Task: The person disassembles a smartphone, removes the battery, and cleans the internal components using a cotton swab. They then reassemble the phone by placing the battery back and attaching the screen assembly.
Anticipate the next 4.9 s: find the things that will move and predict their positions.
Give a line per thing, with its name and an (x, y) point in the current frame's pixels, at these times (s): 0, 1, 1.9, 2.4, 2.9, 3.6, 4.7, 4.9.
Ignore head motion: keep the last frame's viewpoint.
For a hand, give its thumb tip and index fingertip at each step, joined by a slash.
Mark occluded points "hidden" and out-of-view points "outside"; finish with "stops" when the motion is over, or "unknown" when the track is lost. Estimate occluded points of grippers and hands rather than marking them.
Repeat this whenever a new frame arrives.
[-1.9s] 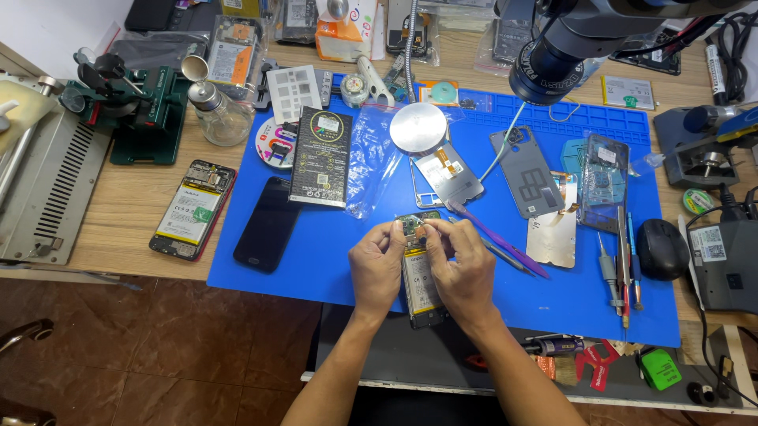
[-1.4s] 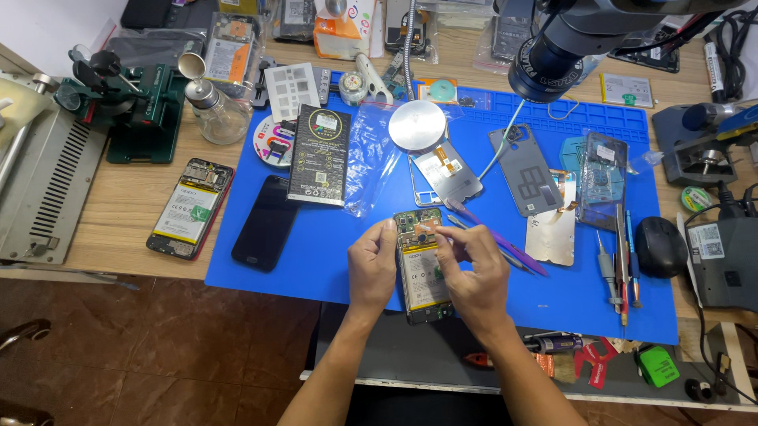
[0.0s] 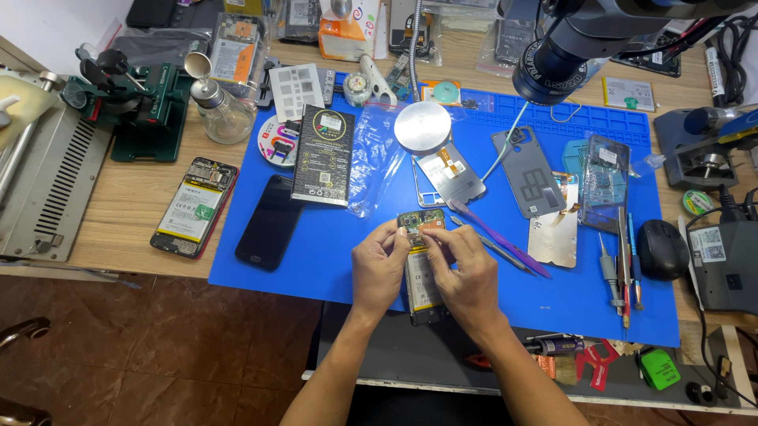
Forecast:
opened smartphone with yellow-edged battery and copper shield: (424, 267) (424, 268) (423, 269) (423, 268) (424, 269) (426, 266) (411, 260) (459, 264)
white cotton swab: (423, 233) (426, 224) (423, 229) (423, 228) (426, 228) (443, 239) outside outside
left hand: (408, 231)/(415, 218) (407, 230)/(415, 219) (397, 228)/(413, 225) (398, 227)/(413, 223) (398, 226)/(411, 221) (392, 227)/(405, 223) (383, 221)/(389, 225) (429, 221)/(429, 216)
right hand: (426, 238)/(423, 231) (433, 228)/(432, 222) (431, 233)/(428, 226) (429, 233)/(427, 228) (433, 233)/(434, 228) (458, 249)/(451, 236) outside outside

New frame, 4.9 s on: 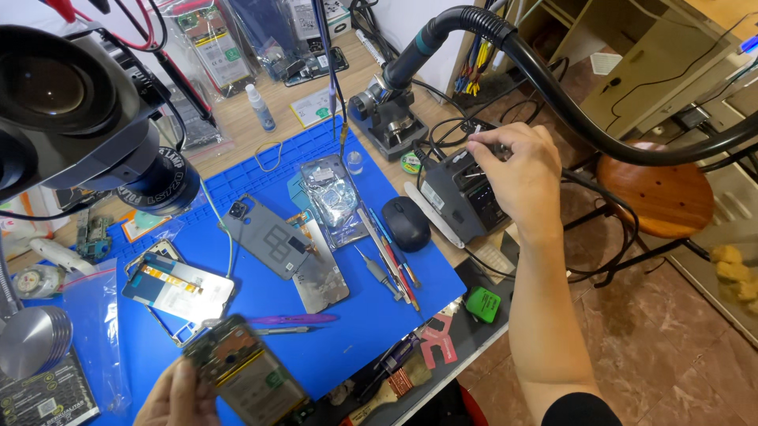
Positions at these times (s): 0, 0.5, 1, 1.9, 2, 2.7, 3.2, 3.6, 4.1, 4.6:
opened smartphone with yellow-edged battery and copper shield: (246, 376) (378, 293) (313, 342) (215, 398) (212, 396) stops
white cotton swab: (475, 134) (489, 142) hidden hidden hidden hidden hidden hidden hidden hidden
small clear spray bottle with white top: (261, 109) (261, 109) (261, 109) (241, 303) (204, 365) (185, 370) (197, 369) stops
left hand: (188, 363)/(198, 348) (331, 257)/(355, 257) (248, 321)/(271, 307) (128, 398)/(141, 385) (123, 399)/(135, 377) (113, 413)/(123, 386) (102, 329)/(108, 310) (176, 300)/(145, 258) (148, 197)/(130, 172) (126, 201)/(113, 179)
right hand: (472, 146)/(473, 139) (475, 149)/(479, 152) (408, 217)/(405, 192) (232, 320)/(252, 300) (203, 384)/(207, 361) (193, 383)/(181, 355) (139, 227)/(133, 214) (146, 177)/(129, 158) (157, 168)/(142, 144) (140, 166)/(112, 124)

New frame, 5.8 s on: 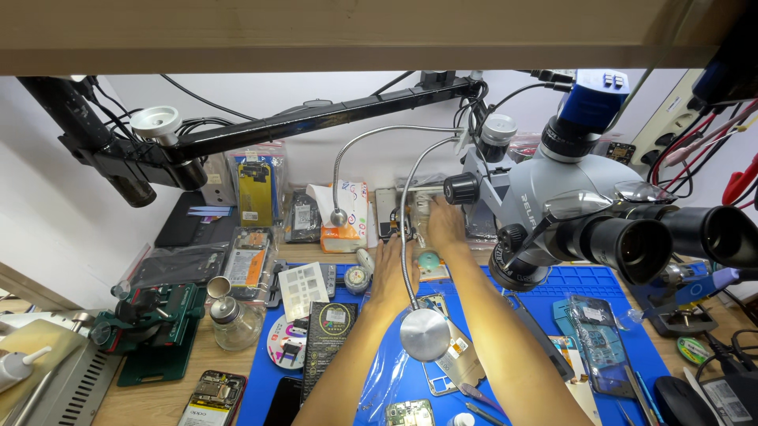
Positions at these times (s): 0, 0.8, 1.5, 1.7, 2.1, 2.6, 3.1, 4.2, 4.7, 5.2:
white cotton swab: hidden hidden (450, 294) (508, 358) outside outside outside outside outside outside
small clear spray bottle with white top: (462, 420) (462, 420) (462, 420) (462, 420) outside outside outside outside outside outside
left hand: (416, 264)/(414, 241) (412, 267)/(410, 244) (395, 350)/(399, 328) (449, 424)/(445, 391) outside outside outside outside outside outside
right hand: (433, 219)/(428, 206) (440, 218)/(435, 211) (464, 305)/(462, 302) (519, 379)/(512, 364) outside outside outside outside outside outside

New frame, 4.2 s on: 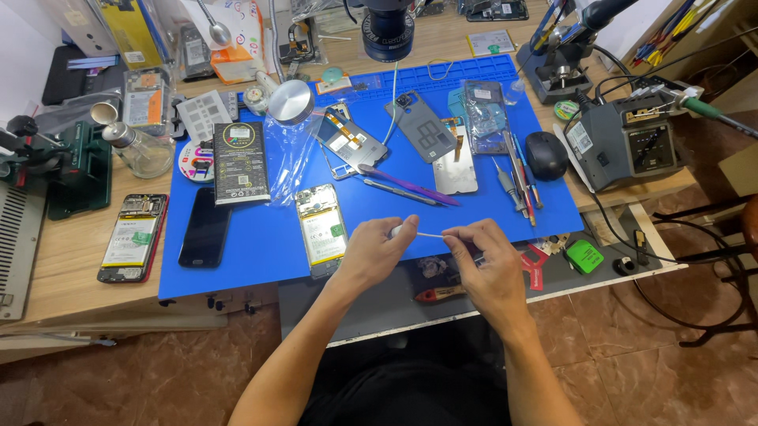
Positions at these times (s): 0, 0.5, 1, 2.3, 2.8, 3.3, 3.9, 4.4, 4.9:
opened smartphone with yellow-edged battery and copper shield: (322, 230) (322, 230) (322, 230) (333, 235) (338, 226) (349, 229) stops
white cotton swab: (435, 235) (435, 234) (454, 214) (356, 209) (364, 204) (350, 175) (340, 175) stops
small clear spray bottle with white top: (397, 231) (398, 230) (386, 199) (402, 142) stops
left hand: (418, 215)/(396, 252) (419, 213)/(397, 250) (400, 213)/(401, 192) (315, 234)/(305, 220) (319, 225)/(307, 200) (332, 227)/(330, 199) stops
right hand: (444, 235)/(443, 232) (446, 232)/(442, 232) (466, 222)/(453, 215) (339, 259)/(349, 215) (360, 228)/(356, 209) (350, 177)/(348, 170) (342, 176)/(338, 171) stops

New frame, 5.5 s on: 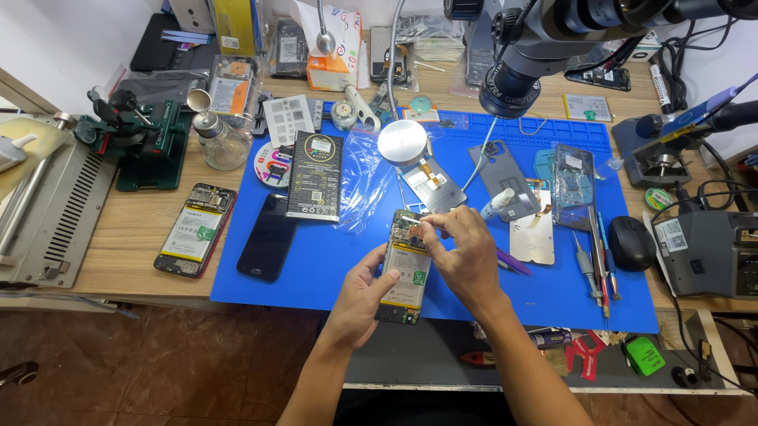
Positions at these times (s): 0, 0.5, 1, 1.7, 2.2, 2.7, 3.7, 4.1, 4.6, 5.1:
opened smartphone with yellow-edged battery and copper shield: (405, 267) (404, 270) (402, 267) (402, 265) (402, 265) (401, 266) (399, 265) (399, 265) (399, 266) (349, 243)
white cotton swab: (418, 221) (417, 223) (420, 219) (410, 226) (411, 225) (410, 226) (413, 223) (415, 221) (415, 221) (422, 339)
left hand: (401, 270)/(402, 237) (401, 274)/(403, 240) (398, 271)/(399, 238) (397, 269)/(397, 235) (398, 270)/(397, 236) (398, 271)/(396, 237) (395, 271)/(395, 236) (395, 272)/(395, 237) (396, 274)/(396, 238) (349, 254)/(337, 224)
right hand: (424, 224)/(424, 223) (423, 223)/(425, 229) (424, 223)/(425, 227) (416, 231)/(415, 227) (419, 231)/(415, 226) (417, 231)/(414, 228) (420, 228)/(418, 224) (421, 226)/(419, 222) (419, 226)/(420, 225) (438, 335)/(431, 315)

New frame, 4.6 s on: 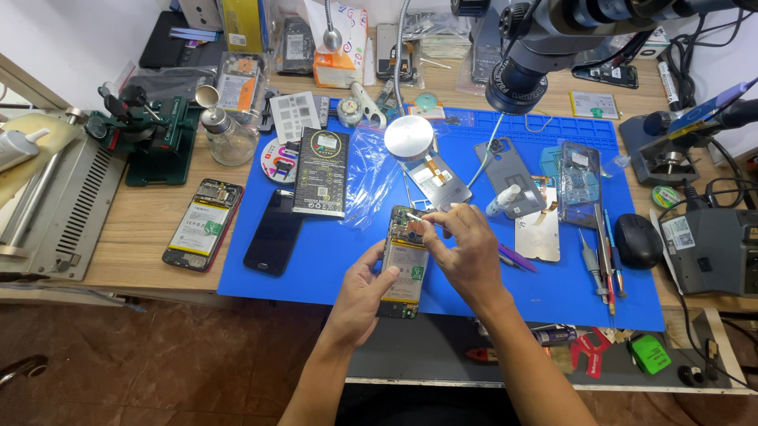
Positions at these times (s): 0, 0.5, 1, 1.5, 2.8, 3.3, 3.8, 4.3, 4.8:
opened smartphone with yellow-edged battery and copper shield: (404, 262) (355, 239) (391, 246) (415, 242) (364, 239) (370, 243) (359, 252) (354, 257) (378, 254)
white cotton swab: (420, 218) (426, 336) (413, 333) stops
small clear spray bottle with white top: (505, 199) (505, 199) (527, 180) (574, 106) (561, 88) stops
purple plastic pry tool: (512, 254) (512, 254) (512, 254) (512, 254) (478, 215) (536, 237) stops
slim metal pry tool: (506, 260) (506, 260) (506, 260) (506, 260) (506, 260) (445, 231) (471, 222) (496, 213) (522, 204)
silver-backed screen assembly with orange flex cable: (438, 180) (438, 180) (438, 180) (438, 180) (438, 180) (438, 180) (428, 183) (435, 177) (450, 247)
left hand: (402, 270)/(401, 234) (354, 249)/(343, 220) (393, 251)/(382, 225) (414, 247)/(404, 223) (365, 246)/(349, 221) (370, 256)/(352, 221) (367, 263)/(343, 223) (365, 258)/(363, 226) (392, 244)/(390, 232)
right hand: (425, 222)/(426, 221) (442, 330)/(436, 310) (509, 184)/(518, 180) (560, 116)/(572, 117) (479, 238)/(481, 223) (439, 211)/(459, 171) (434, 202)/(456, 159) (435, 214)/(463, 158) (478, 298)/(492, 218)

